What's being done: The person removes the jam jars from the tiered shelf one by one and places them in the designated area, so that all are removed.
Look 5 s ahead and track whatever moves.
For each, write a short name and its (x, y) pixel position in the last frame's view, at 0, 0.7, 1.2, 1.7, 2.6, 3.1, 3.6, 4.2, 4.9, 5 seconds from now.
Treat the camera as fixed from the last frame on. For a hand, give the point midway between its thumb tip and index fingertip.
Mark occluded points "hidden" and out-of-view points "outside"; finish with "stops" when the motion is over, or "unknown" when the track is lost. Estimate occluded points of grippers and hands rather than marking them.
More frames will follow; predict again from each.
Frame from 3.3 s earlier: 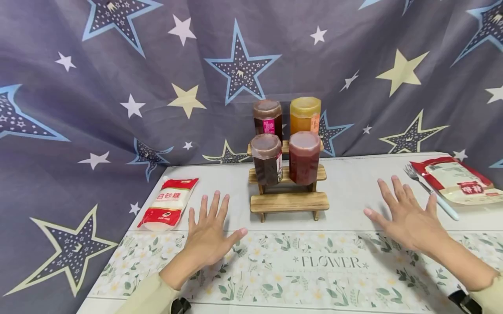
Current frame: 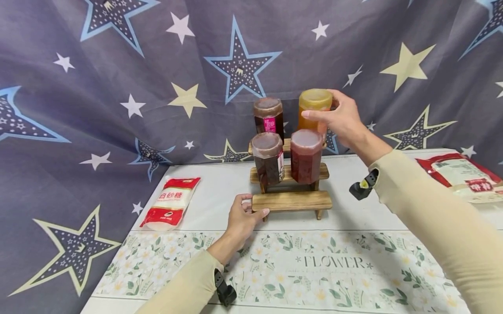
yellow jam jar: (314, 110) (365, 117) (380, 135) (376, 153) (366, 168) (369, 170) (368, 175) stops
right hand: (306, 103) (355, 103) (370, 124) (367, 142) (360, 158) (362, 161) (365, 159) (353, 124) (311, 105) (306, 104)

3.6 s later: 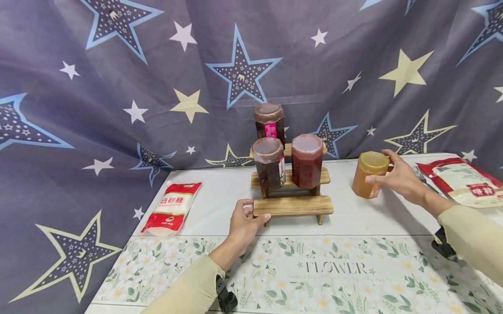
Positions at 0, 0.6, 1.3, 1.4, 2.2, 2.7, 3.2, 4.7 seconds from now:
dark jam jar with pink label: (270, 122) (270, 122) (270, 122) (270, 122) (270, 122) (269, 122) (270, 121) (378, 98)
right hand: (366, 163) (354, 128) (311, 109) (306, 109) (268, 109) (260, 116) (259, 117) (370, 88)

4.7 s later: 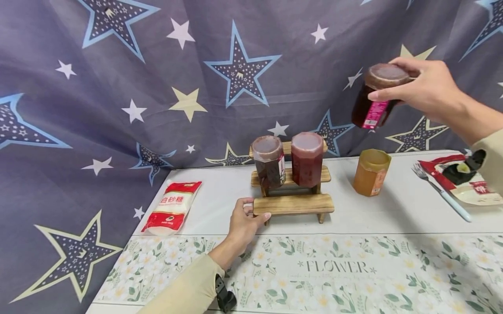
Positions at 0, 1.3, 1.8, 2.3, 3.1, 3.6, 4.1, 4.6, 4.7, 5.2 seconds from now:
dark jam jar with pink label: (380, 96) (418, 163) (410, 174) (411, 175) (413, 167) stops
right hand: (372, 85) (409, 154) (403, 162) (403, 163) (403, 131) (365, 127) (314, 138) (299, 143) stops

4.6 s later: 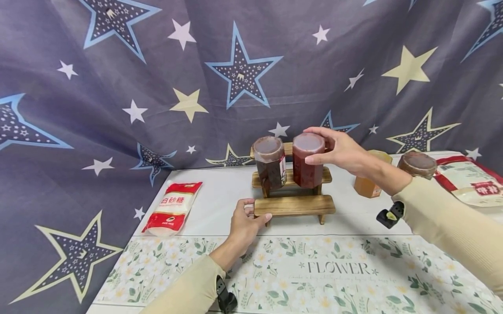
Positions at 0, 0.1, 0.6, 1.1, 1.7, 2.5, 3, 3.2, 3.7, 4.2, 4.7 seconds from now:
red jam jar: (308, 160) (308, 160) (308, 161) (315, 162) (346, 164) (372, 175) (386, 191) (389, 195) (386, 200) (386, 201) (394, 184)
right hand: (300, 146) (299, 146) (298, 148) (306, 148) (337, 147) (365, 159) (380, 175) (383, 179) (382, 185) (383, 185) (382, 165)

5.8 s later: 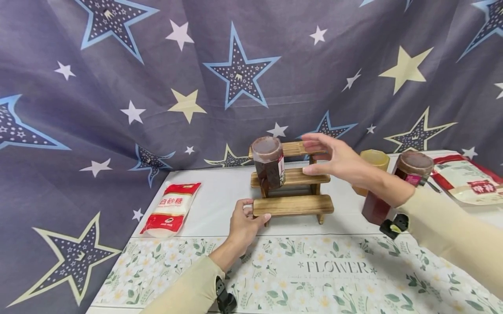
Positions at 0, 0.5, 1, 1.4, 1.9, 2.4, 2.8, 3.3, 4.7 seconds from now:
dark jam jar with white label: (268, 162) (268, 162) (268, 162) (269, 163) (269, 163) (294, 156) (329, 152) (401, 146) (427, 191)
right hand: (297, 152) (271, 144) (255, 148) (253, 151) (254, 151) (278, 143) (316, 137) (388, 129) (415, 172)

